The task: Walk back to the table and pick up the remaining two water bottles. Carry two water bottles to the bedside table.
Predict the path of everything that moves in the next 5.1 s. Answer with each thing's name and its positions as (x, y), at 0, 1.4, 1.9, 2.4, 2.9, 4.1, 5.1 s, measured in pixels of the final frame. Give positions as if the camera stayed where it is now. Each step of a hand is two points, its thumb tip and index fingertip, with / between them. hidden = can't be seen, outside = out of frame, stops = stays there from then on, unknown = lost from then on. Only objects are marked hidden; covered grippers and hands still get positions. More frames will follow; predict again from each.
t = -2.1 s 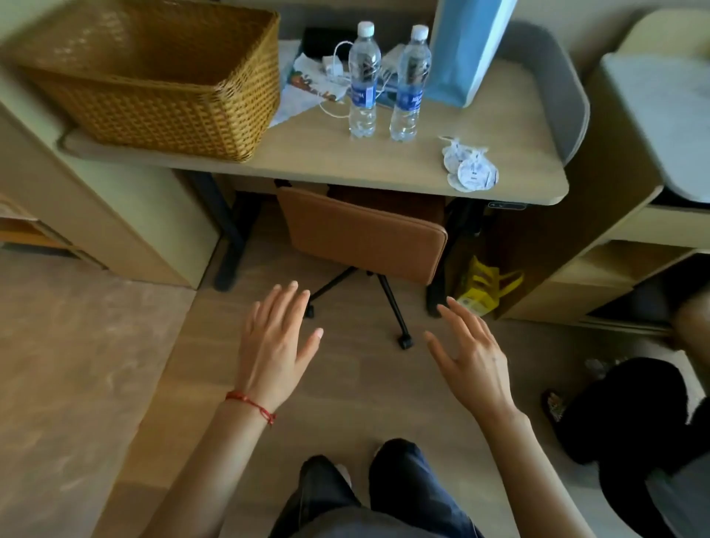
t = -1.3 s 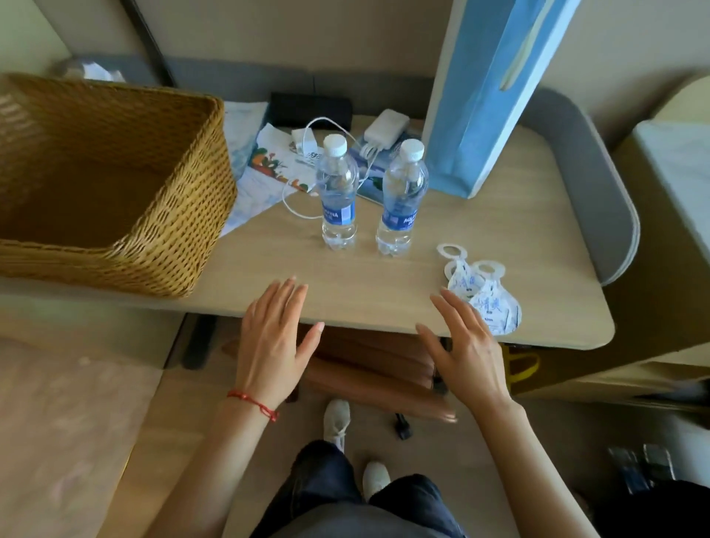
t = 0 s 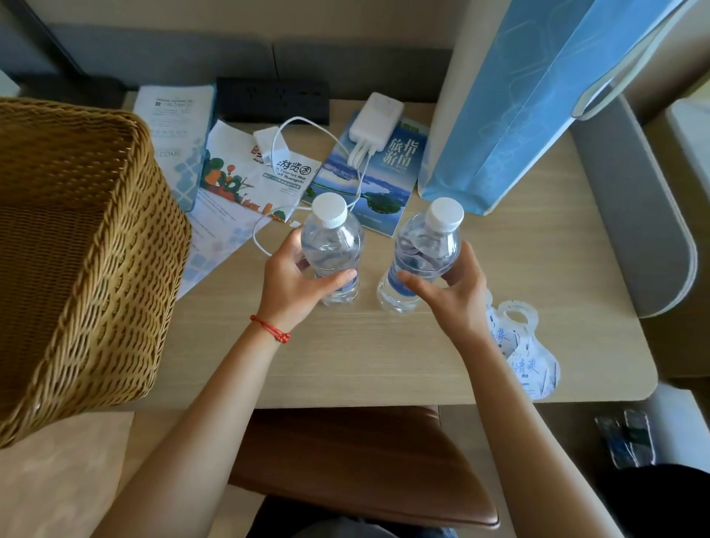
clear water bottle with blue label: (332, 252) outside outside hidden hidden hidden hidden
clear water bottle with blue label: (420, 256) (347, 529) outside outside hidden hidden hidden
left hand: (354, 272)/(329, 232) outside outside unknown
right hand: (399, 275)/(427, 239) outside/(300, 517) outside unknown

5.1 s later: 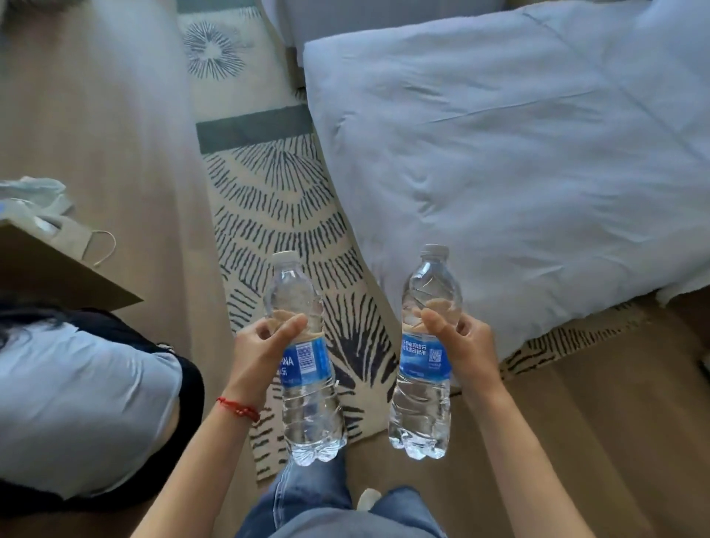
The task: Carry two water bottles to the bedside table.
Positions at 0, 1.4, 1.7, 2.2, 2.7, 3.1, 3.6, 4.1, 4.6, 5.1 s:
clear water bottle with blue label: (303, 357) outside outside outside outside outside outside outside outside outside
clear water bottle with blue label: (426, 353) outside outside outside outside outside outside outside outside outside
left hand: (306, 318)/(297, 327) outside outside outside outside outside outside outside outside outside
right hand: (423, 318)/(421, 315) outside outside outside outside outside outside outside outside outside

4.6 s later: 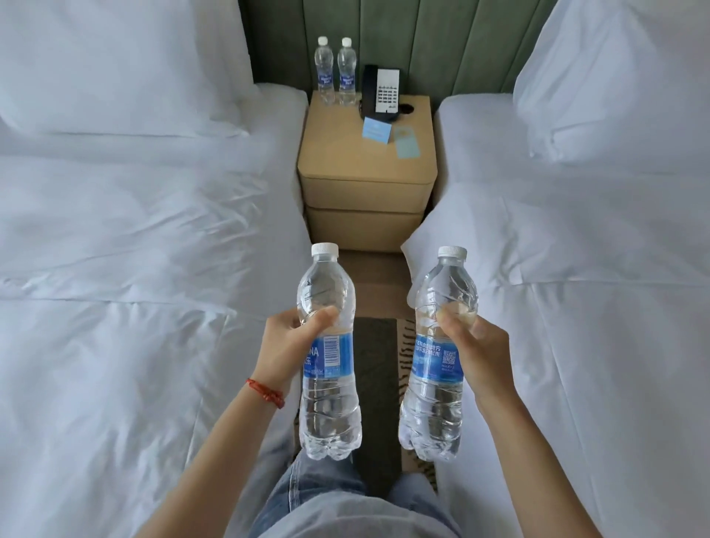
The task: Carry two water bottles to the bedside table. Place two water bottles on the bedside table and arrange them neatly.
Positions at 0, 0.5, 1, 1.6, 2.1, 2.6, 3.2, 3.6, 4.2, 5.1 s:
clear water bottle with blue label: (327, 352) (328, 197) (340, 107) (318, 73) (321, 84) (320, 92) (320, 102) (320, 101) (320, 97) (326, 93)
clear water bottle with blue label: (439, 354) (411, 196) (406, 97) (367, 67) (358, 78) (356, 91) (355, 101) (353, 102) (351, 96) (347, 92)
left hand: (341, 308)/(332, 323) (335, 144)/(335, 165) (349, 57)/(348, 69) (323, 32)/(320, 40) (328, 53)/(322, 61) (328, 73)/(319, 71) (328, 85)/(317, 84) (328, 87)/(317, 80) (326, 85)/(317, 70) (330, 82)/(324, 67)
right hand: (432, 308)/(438, 326) (402, 150)/(408, 161) (401, 51)/(404, 63) (359, 25)/(366, 43) (346, 54)/(354, 53) (345, 78)/(355, 72) (343, 90)/(354, 81) (341, 91)/(353, 82) (342, 82)/(352, 73) (339, 79)/(346, 70)

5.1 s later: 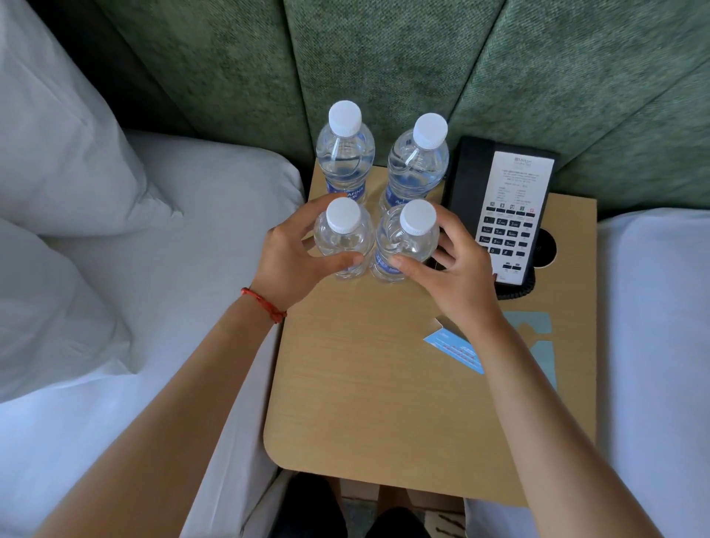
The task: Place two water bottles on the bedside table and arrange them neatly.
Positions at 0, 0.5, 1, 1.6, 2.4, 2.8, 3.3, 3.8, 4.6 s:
clear water bottle with blue label: (345, 160) (345, 160) (345, 160) (348, 163) (357, 164) (354, 173) (353, 176) (352, 175) (355, 169)
left hand: (358, 260)/(342, 196) (361, 245)/(334, 184) (346, 145)/(332, 108) (352, 145)/(344, 115) (361, 148)/(355, 119) (360, 165)/(353, 134) (360, 171)/(354, 137) (359, 169)/(353, 135) (344, 170)/(338, 136)
right hand: (390, 260)/(414, 208) (404, 245)/(438, 188) (434, 162)/(457, 128) (409, 163)/(426, 133) (411, 153)/(423, 131) (413, 167)/(424, 143) (410, 174)/(423, 147) (410, 174)/(422, 150) (431, 172)/(444, 141)

